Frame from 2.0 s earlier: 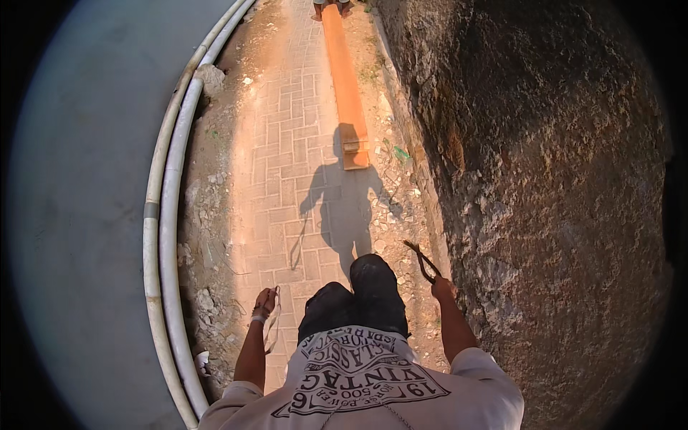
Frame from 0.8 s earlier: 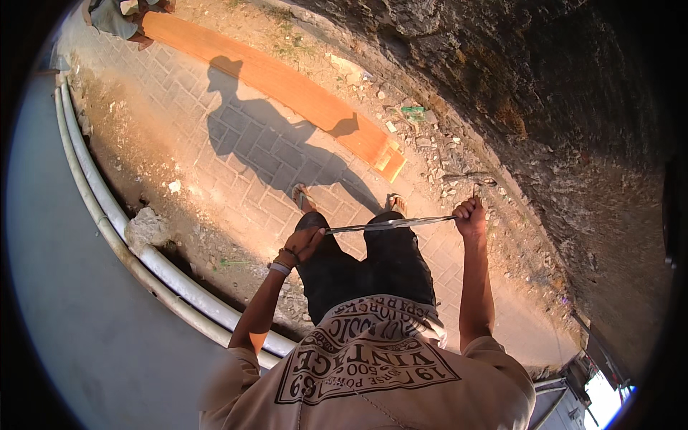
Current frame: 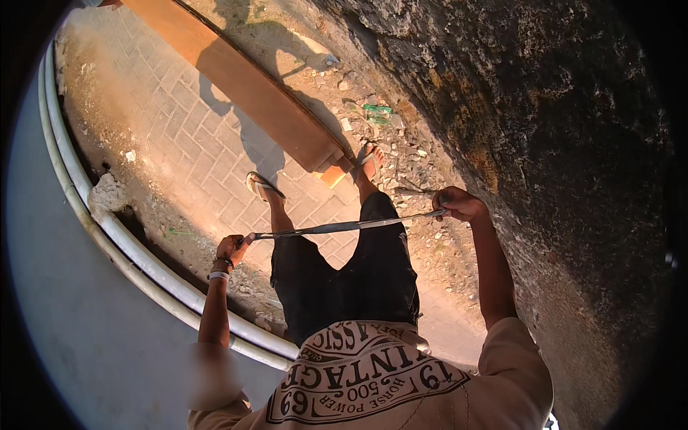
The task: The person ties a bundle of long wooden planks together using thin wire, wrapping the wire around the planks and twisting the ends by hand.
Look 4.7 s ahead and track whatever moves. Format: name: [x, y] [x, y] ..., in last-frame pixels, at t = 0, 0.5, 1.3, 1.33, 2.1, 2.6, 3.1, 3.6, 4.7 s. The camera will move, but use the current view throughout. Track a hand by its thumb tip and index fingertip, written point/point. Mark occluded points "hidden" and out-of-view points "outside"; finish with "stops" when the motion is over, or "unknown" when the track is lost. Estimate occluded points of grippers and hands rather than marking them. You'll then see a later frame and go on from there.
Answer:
grey plastic strap: [346, 226] [358, 196] [320, 162] [322, 163] [413, 150] [347, 189] [343, 196] [349, 195] [294, 170]
left hand: [253, 234]/[240, 250] [294, 225]/[288, 238] [269, 164]/[275, 158] [273, 162]/[280, 156] [266, 173]/[270, 178] [350, 210]/[355, 217] [313, 201]/[317, 202] [308, 195]/[311, 195] [262, 174]/[267, 167]
right hand: [441, 199]/[435, 201] [424, 154]/[427, 158] [351, 120]/[350, 122] [349, 122]/[348, 124] [448, 143]/[448, 143] [364, 193]/[367, 199] [366, 165]/[367, 170] [362, 158]/[360, 161] [361, 139]/[367, 139]

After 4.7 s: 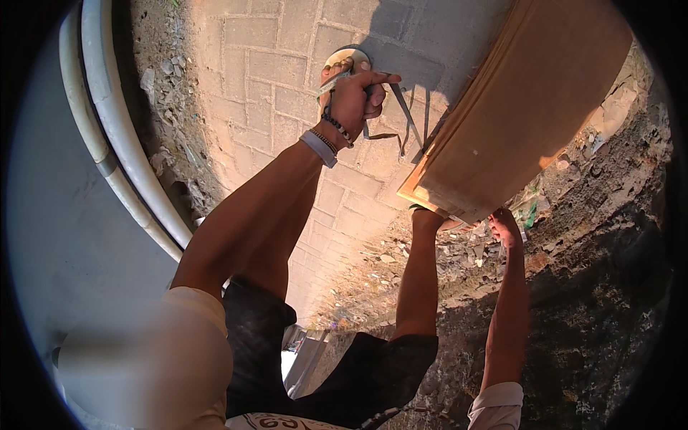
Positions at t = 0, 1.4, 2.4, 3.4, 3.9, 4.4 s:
grey plastic strap: [406, 118] [420, 177] [435, 92] [590, 190] [528, 203] [523, 184]
left hand: [375, 72]/[396, 75] [434, 195]/[426, 197] [419, 42]/[417, 64] [466, 113]/[455, 134] [530, 208]/[537, 235] [549, 209]/[532, 221]
right hand: [489, 204]/[492, 216] [541, 192]/[547, 210] [580, 164]/[589, 176] [599, 264]/[599, 283] [525, 294]/[517, 318] [563, 181]/[549, 189]

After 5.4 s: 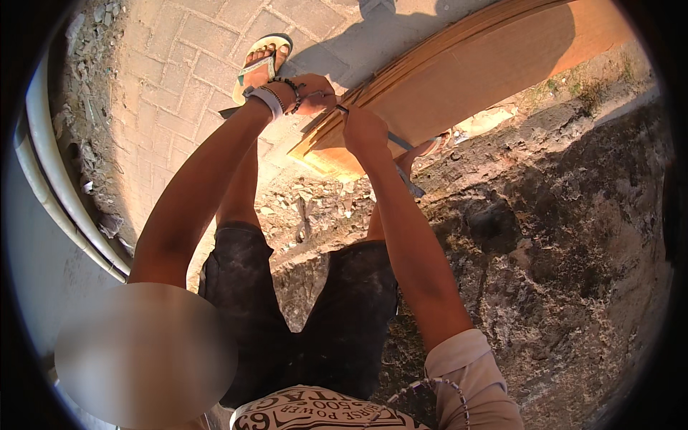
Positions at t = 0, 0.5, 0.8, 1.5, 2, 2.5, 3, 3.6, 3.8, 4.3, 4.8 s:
grey plastic strap: [346, 111] [367, 117] [373, 109] [370, 108] [375, 109] [371, 110] [383, 114] [385, 116] [382, 115] [379, 109] [376, 107]
left hand: [339, 94]/[318, 105] [357, 106]/[369, 122] [363, 97]/[375, 118] [327, 72]/[321, 75] [330, 76]/[323, 81] [325, 70]/[316, 73] [365, 91]/[358, 76] [379, 110]/[366, 110] [377, 108]/[362, 109] [378, 109]/[364, 107] [378, 109]/[367, 113]
right hand: [344, 114]/[353, 118] [368, 130]/[369, 150] [375, 125]/[379, 144] [393, 116]/[402, 134] [401, 141]/[409, 161] [401, 141]/[409, 162] [413, 142]/[423, 157] [400, 144]/[407, 152] [396, 129]/[411, 132] [385, 123]/[394, 118] [384, 110]/[382, 110]

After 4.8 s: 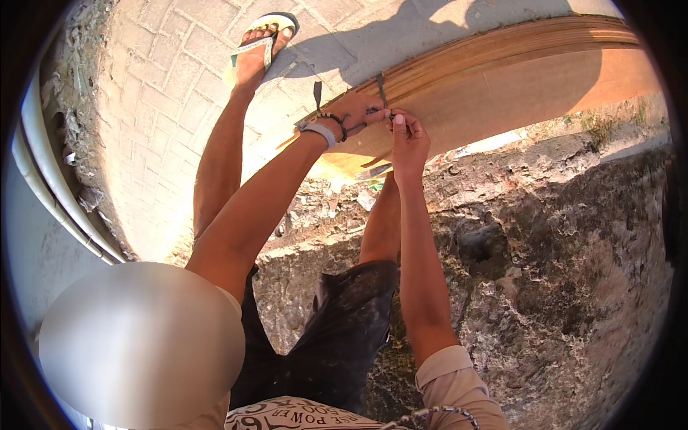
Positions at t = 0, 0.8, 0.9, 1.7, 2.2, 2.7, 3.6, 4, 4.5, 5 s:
grey plastic strap: [386, 111] [377, 111] [378, 111] [392, 117] [401, 119] [388, 113] [390, 117] [399, 129] [390, 135] [400, 136]
left hand: [388, 114]/[374, 115] [362, 130]/[352, 130] [372, 136]/[364, 132] [382, 115]/[383, 109] [389, 116]/[384, 110] [380, 109]/[378, 108] [379, 90]/[373, 92] [397, 92]/[384, 104] [357, 83]/[349, 84] [355, 13]/[330, 5]
right hand: [395, 117]/[392, 115] [388, 115]/[387, 106] [387, 121]/[385, 112] [395, 128]/[395, 122] [394, 119]/[402, 109] [389, 118]/[393, 112] [457, 149]/[444, 163] [479, 167]/[465, 181] [459, 171]/[446, 191] [456, 298]/[447, 290]

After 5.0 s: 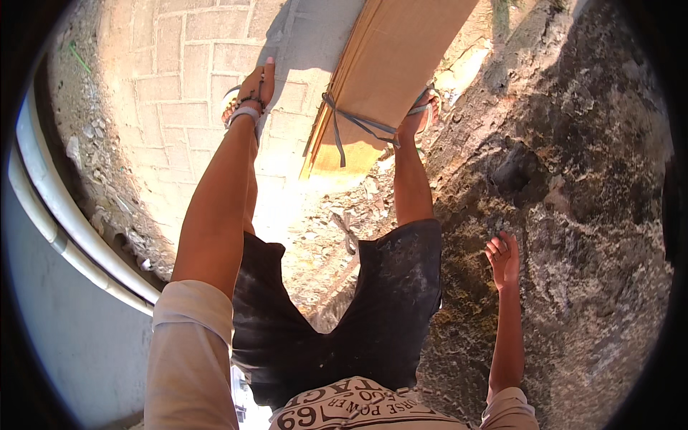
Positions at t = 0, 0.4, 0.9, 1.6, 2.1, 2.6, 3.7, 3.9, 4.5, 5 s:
folded bundle of thin wire: [346, 233] [346, 233] [346, 233] [343, 244] [265, 277] hidden hidden hidden hidden hidden
left hand: [272, 61]/[260, 64] [136, 109]/[135, 108] [135, 218]/[132, 212] [157, 237]/[155, 237] [263, 324]/[264, 286] unknown
right hand: [513, 238]/[502, 234] [326, 334]/[330, 326] [323, 256]/[320, 254] [341, 239]/[338, 235] [259, 319]/[271, 304] unknown

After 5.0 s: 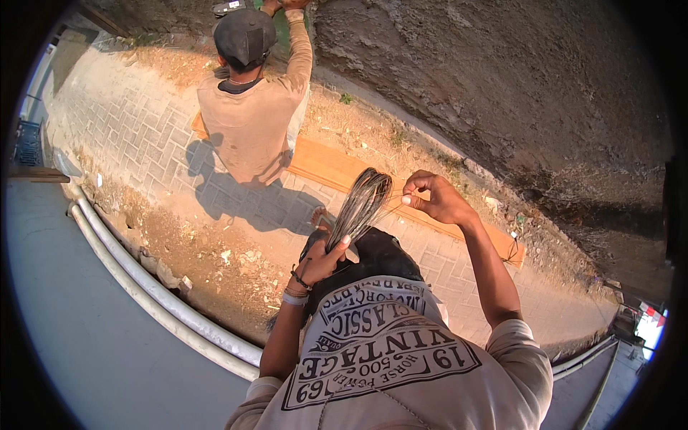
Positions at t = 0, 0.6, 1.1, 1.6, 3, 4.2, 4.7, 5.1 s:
folded bundle of thin wire: [349, 220] [405, 235] [292, 192] [419, 192] [402, 189] stops
single strand of thin wire: [391, 206] [513, 246] [599, 275] [454, 307] hidden hidden [384, 175] [359, 35]
left hand: [346, 238]/[340, 258] [379, 253]/[372, 252] [311, 203]/[286, 195] [429, 196]/[417, 191] [382, 223]/[371, 230] [340, 308]/[341, 319] [360, 281]/[366, 298] [378, 183]/[380, 200]
right hand: [404, 199]/[408, 195] [572, 218]/[573, 239] [601, 296]/[600, 300] [460, 311]/[453, 314] [431, 243]/[441, 249] [450, 94]/[450, 101] [444, 83]/[449, 82] outside

